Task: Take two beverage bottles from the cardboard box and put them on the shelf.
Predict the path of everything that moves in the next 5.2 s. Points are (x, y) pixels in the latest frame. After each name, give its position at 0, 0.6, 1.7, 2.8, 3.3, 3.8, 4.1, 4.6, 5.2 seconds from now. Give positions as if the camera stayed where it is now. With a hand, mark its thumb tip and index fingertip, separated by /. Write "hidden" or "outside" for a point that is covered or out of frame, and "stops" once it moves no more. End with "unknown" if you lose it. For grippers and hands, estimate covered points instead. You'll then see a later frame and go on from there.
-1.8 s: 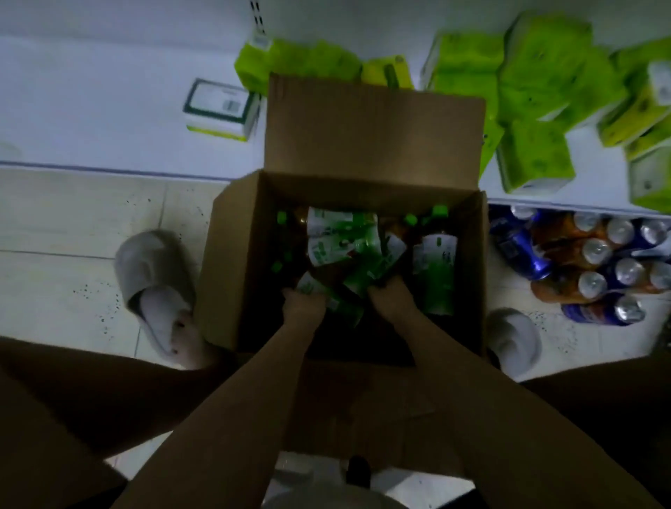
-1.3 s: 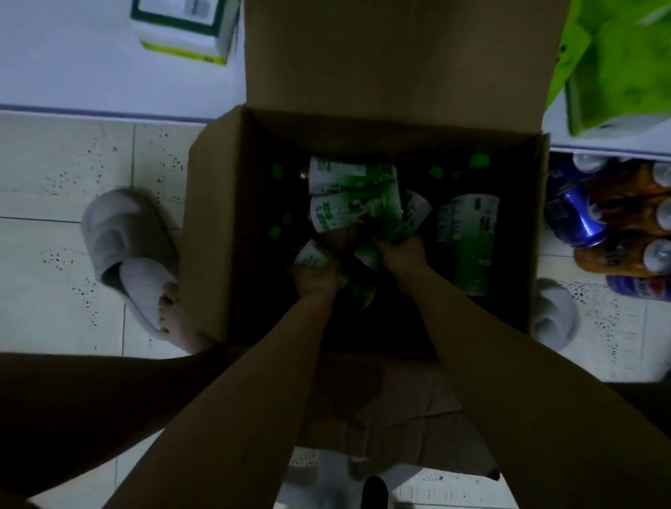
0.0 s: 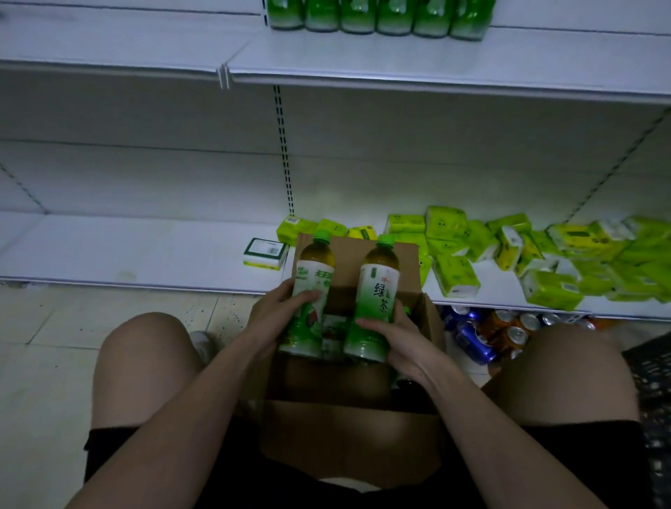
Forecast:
green tea bottle: (309, 297) (310, 264) outside outside outside outside outside outside outside
green tea bottle: (374, 300) (386, 250) outside outside outside outside outside outside outside
left hand: (320, 292)/(314, 283) (318, 247)/(321, 247) outside (280, 23)/outside (283, 14)/outside (288, 8)/outside (290, 8)/(269, 14) (307, 28)/(295, 51) (321, 295)/(314, 304)
right hand: (353, 326)/(368, 300) (396, 243)/(396, 232) outside (326, 17)/outside (317, 10)/outside (319, 7)/outside (316, 14)/(333, 6) (317, 27)/(326, 50) (355, 290)/(367, 305)

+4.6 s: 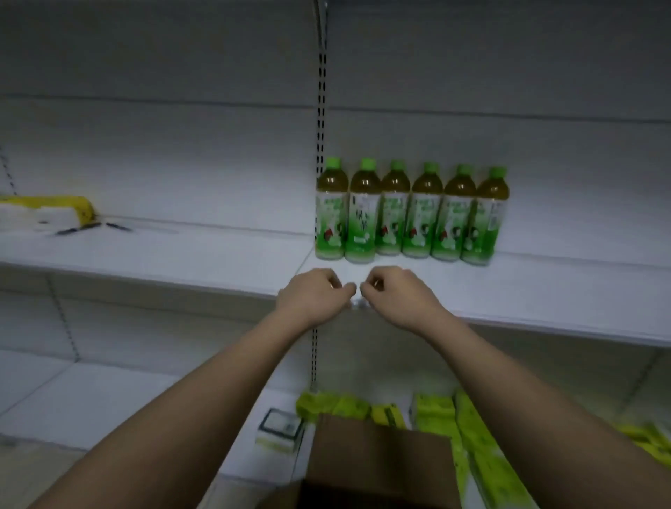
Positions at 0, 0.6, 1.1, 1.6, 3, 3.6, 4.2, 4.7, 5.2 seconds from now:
green tea bottle: outside outside outside outside outside outside (361, 388) (387, 231) (391, 241)
green tea bottle: outside outside outside outside outside outside (429, 410) (463, 267) (443, 250)
left hand: (355, 283)/(344, 292) outside outside outside (338, 505)/outside outside (396, 429)/(387, 399) (431, 242)/(416, 218) (432, 240)/(424, 222)
right hand: (364, 283)/(369, 296) outside outside outside outside outside (451, 414)/(414, 405) (488, 259)/(477, 255) (471, 235)/(463, 225)

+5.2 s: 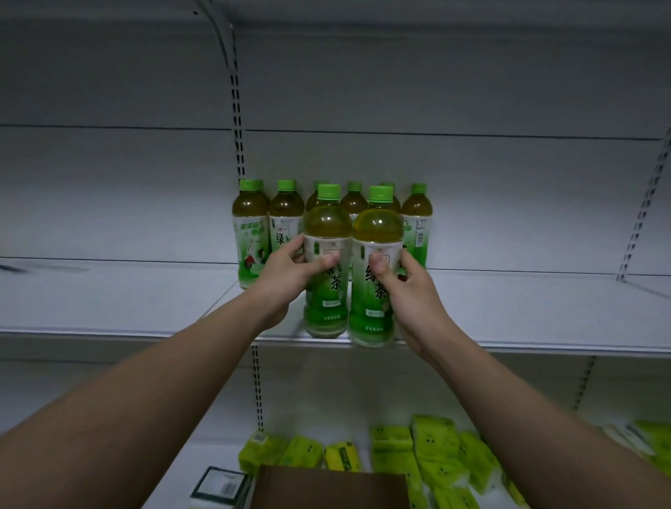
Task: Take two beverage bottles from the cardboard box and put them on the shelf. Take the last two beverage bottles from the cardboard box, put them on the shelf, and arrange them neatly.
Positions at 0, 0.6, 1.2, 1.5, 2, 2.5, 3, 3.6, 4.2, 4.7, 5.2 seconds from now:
green tea bottle: (327, 262) (327, 260) (326, 250) (323, 241) (323, 236) (321, 245) stops
green tea bottle: (375, 268) (376, 264) (367, 251) (359, 242) (356, 237) (354, 248) stops
left hand: (338, 260)/(333, 241) (340, 313)/(310, 272) (324, 297)/(305, 276) (321, 285)/(304, 266) (321, 278)/(308, 267) (331, 287)/(316, 285) (335, 312)/(314, 326) outside outside outside outside
right hand: (369, 252)/(372, 242) (370, 295)/(392, 259) (363, 289)/(373, 271) (355, 278)/(363, 264) (351, 270)/(361, 259) (356, 278)/(361, 286) (343, 313)/(356, 333) outside outside outside outside

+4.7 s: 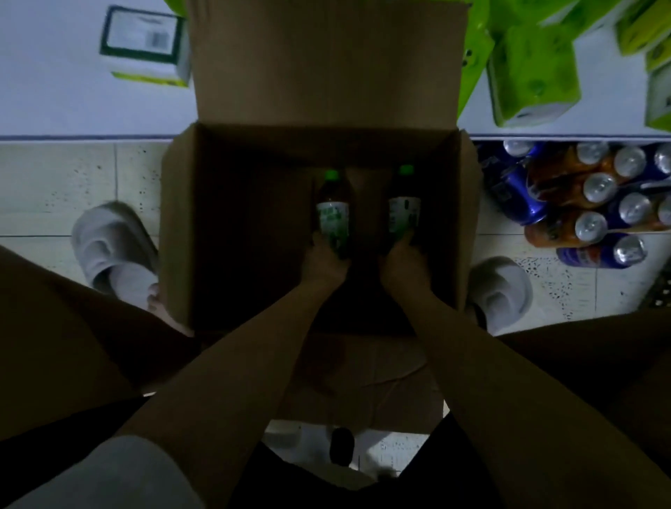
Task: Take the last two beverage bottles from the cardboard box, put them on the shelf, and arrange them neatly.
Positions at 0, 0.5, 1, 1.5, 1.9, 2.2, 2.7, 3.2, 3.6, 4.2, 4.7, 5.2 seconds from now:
green tea bottle: (333, 220) (327, 241) (322, 246) (323, 207) (285, 12) hidden hidden hidden hidden hidden hidden hidden
green tea bottle: (404, 215) (387, 241) (374, 247) (396, 188) (500, 4) hidden hidden hidden hidden hidden hidden hidden
left hand: (353, 254)/(321, 233) (340, 269)/(313, 247) (342, 264)/(326, 246) (342, 241)/(337, 208) (326, 111)/(332, 30) unknown
right hand: (387, 254)/(412, 232) (368, 264)/(405, 240) (359, 267)/(375, 233) (377, 235)/(404, 187) (487, 135)/outside unknown

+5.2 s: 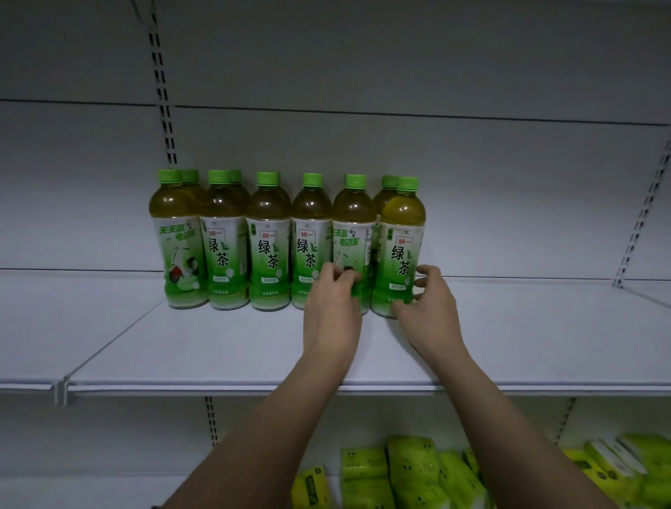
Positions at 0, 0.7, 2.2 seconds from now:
green tea bottle: (398, 248) (396, 246) (387, 232)
left hand: (350, 296)/(357, 271) (347, 305)/(355, 269) (269, 271)/(203, 202)
right hand: (391, 297)/(412, 268) (391, 300)/(406, 276) (323, 247)/(356, 192)

